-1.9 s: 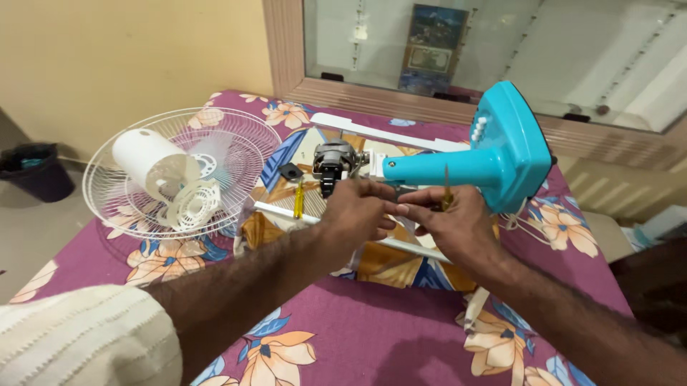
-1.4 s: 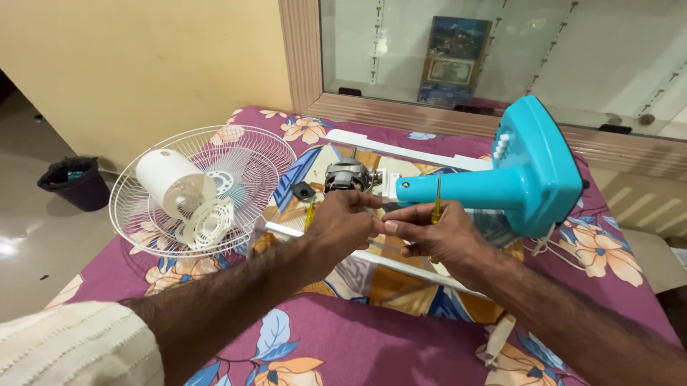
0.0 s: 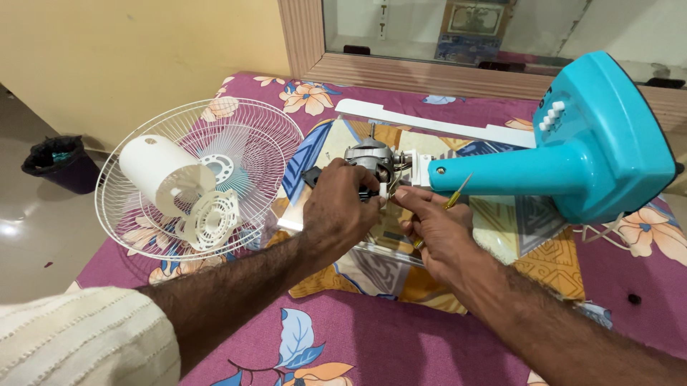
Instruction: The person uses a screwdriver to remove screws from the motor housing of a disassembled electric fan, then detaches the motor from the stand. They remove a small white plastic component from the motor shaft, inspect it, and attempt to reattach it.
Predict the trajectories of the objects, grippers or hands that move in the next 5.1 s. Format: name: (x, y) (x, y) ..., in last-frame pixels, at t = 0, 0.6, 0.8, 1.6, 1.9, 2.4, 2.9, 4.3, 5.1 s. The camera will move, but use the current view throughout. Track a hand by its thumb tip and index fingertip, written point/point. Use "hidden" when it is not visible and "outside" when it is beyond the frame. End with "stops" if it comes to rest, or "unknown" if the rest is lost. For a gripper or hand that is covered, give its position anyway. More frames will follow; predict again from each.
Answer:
yellow-handled screwdriver: (455, 196) (452, 209) (450, 204) (422, 190) (430, 192) (414, 188) (407, 188) (416, 200) (418, 201)
right hand: (401, 195)/(400, 195) (397, 203)/(396, 202) (396, 208)/(398, 204) (395, 187)/(393, 206) (406, 189)/(397, 208) (394, 191)/(392, 211) (395, 198)/(396, 209) (434, 205)/(425, 202) (433, 206)/(425, 202)

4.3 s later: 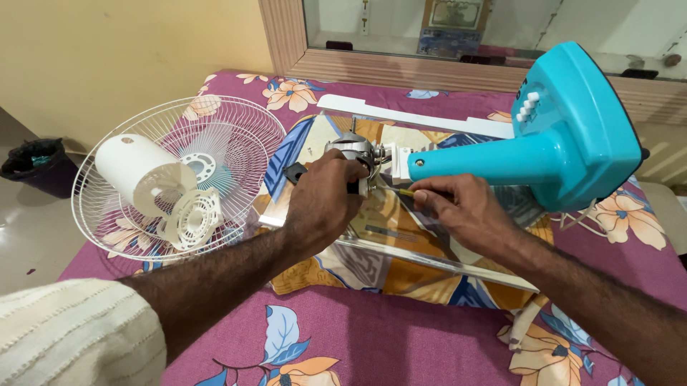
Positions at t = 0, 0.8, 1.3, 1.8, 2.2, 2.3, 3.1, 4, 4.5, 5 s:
yellow-handled screwdriver: (403, 192) (404, 192) (412, 191) (410, 187) (407, 185) (411, 184) (412, 180) (408, 179) (407, 184) (406, 188)
right hand: (420, 196)/(411, 193) (419, 197)/(412, 193) (414, 202)/(409, 188) (404, 198)/(418, 182) (413, 182)/(425, 182) (414, 191)/(424, 180) (407, 190)/(420, 170) (421, 181)/(417, 172) (417, 191)/(428, 181) (417, 184)/(429, 197)

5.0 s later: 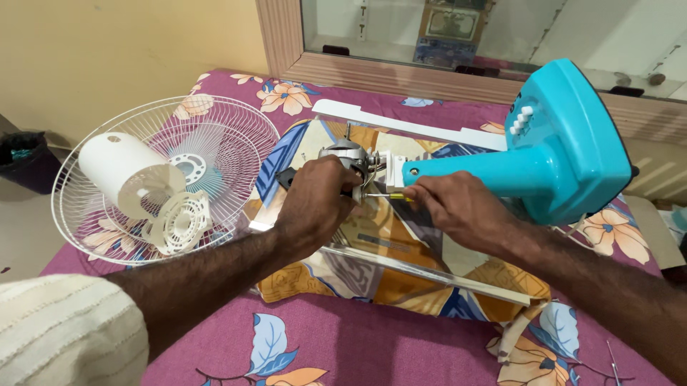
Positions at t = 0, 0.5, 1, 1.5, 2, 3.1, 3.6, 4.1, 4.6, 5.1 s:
yellow-handled screwdriver: (399, 196) (399, 189) (398, 199) (398, 190) (399, 198) (391, 197) (403, 209) (405, 209) (377, 190) (377, 185)
left hand: (355, 202)/(359, 186) (357, 201)/(358, 187) (356, 201)/(359, 187) (358, 199)/(360, 187) (359, 201)/(360, 185) (356, 200)/(359, 189) (381, 202)/(365, 191) (357, 209)/(355, 175) (341, 207)/(325, 173) (342, 205)/(320, 181)
right hand: (410, 193)/(421, 205) (405, 191)/(411, 180) (405, 194)/(410, 208) (408, 198)/(408, 184) (404, 189)/(412, 213) (393, 193)/(407, 212) (407, 206)/(417, 234) (411, 207)/(420, 234) (372, 210)/(371, 183) (368, 207)/(368, 181)

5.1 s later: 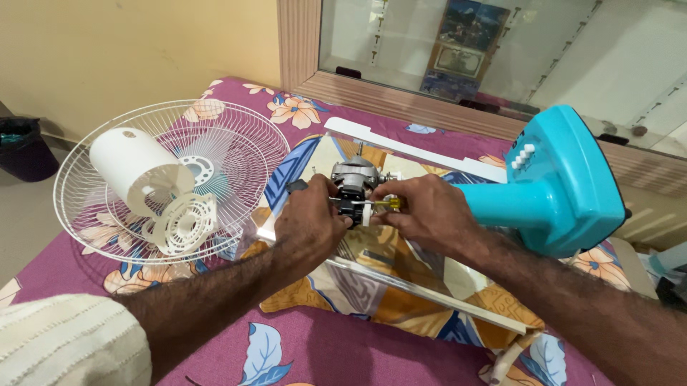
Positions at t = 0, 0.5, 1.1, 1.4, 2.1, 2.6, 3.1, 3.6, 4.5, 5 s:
teal table fan body with exposed motor: (485, 204) (485, 204) (485, 204) (485, 204) (485, 204) (488, 204) (491, 210) (498, 192) (605, 223) outside
yellow-handled screwdriver: (384, 203) (388, 199) (447, 188) (475, 180) (396, 176) (447, 178) (445, 182) (465, 154) (594, 146) outside
left hand: (348, 219)/(329, 194) (350, 220)/(334, 195) (340, 222)/(330, 195) (337, 216)/(326, 194) (376, 177)/(380, 189) (371, 206)/(369, 189) (373, 196)/(357, 217) (373, 171)/(361, 181) (478, 129)/(451, 108) (630, 138)/(592, 97)
right hand: (374, 223)/(375, 198) (385, 218)/(381, 199) (427, 194)/(441, 209) (450, 205)/(473, 200) (370, 208)/(394, 198) (444, 229)/(451, 190) (447, 236)/(449, 193) (454, 210)/(469, 172) (518, 214)/(570, 174) (604, 253)/(637, 205)

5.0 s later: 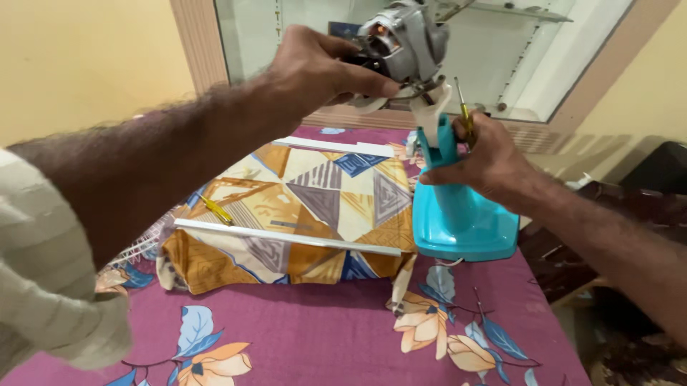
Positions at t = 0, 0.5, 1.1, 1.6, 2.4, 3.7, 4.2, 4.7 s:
teal table fan body with exposed motor: (443, 166) (516, 176) (479, 197) (495, 189) (477, 198) (479, 191) (474, 191) (471, 191)
yellow-handled screwdriver: (466, 116) (543, 137) (492, 173) (519, 167) (501, 177) (504, 177) (500, 176) (499, 173)
left hand: (388, 94)/(374, 75) (494, 111)/(473, 88) (466, 141)/(452, 115) (508, 132)/(502, 103) (476, 144)/(470, 106) (493, 130)/(455, 104) (483, 128)/(458, 113) (458, 114)/(446, 89)
right hand: (424, 181)/(437, 145) (499, 195)/(508, 155) (454, 218)/(471, 185) (467, 197)/(496, 173) (452, 209)/(487, 184) (464, 198)/(471, 173) (462, 199)/(465, 179) (462, 200)/(468, 181)

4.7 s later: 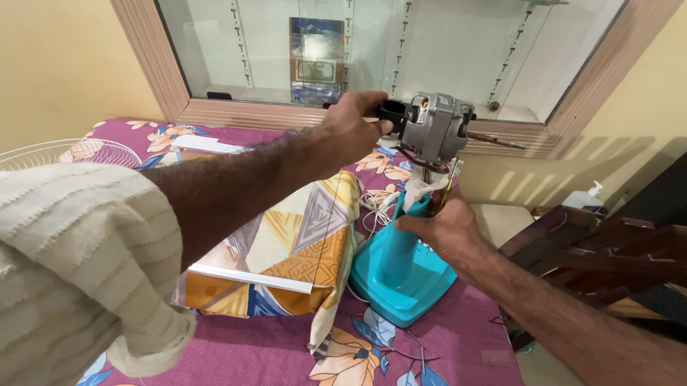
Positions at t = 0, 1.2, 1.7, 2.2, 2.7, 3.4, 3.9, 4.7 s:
teal table fan body with exposed motor: (407, 217) (445, 221) (431, 223) (396, 232) (410, 232) (396, 237) (401, 239) (406, 235)
yellow-handled screwdriver: (445, 194) (488, 193) (471, 189) (445, 202) (485, 210) (469, 172) (479, 182) (493, 195)
left hand: (393, 123)/(386, 94) (420, 159)/(418, 111) (411, 165)/(391, 124) (406, 217)/(400, 214) (419, 218)/(412, 196) (406, 242)/(382, 212) (408, 245)/(394, 200) (406, 231)/(425, 200)
right hand: (400, 226)/(413, 202) (442, 229)/(449, 204) (429, 231)/(441, 197) (374, 227)/(426, 222) (486, 188)/(466, 175) (416, 212)/(417, 171) (405, 206)/(455, 198) (435, 211)/(464, 191)

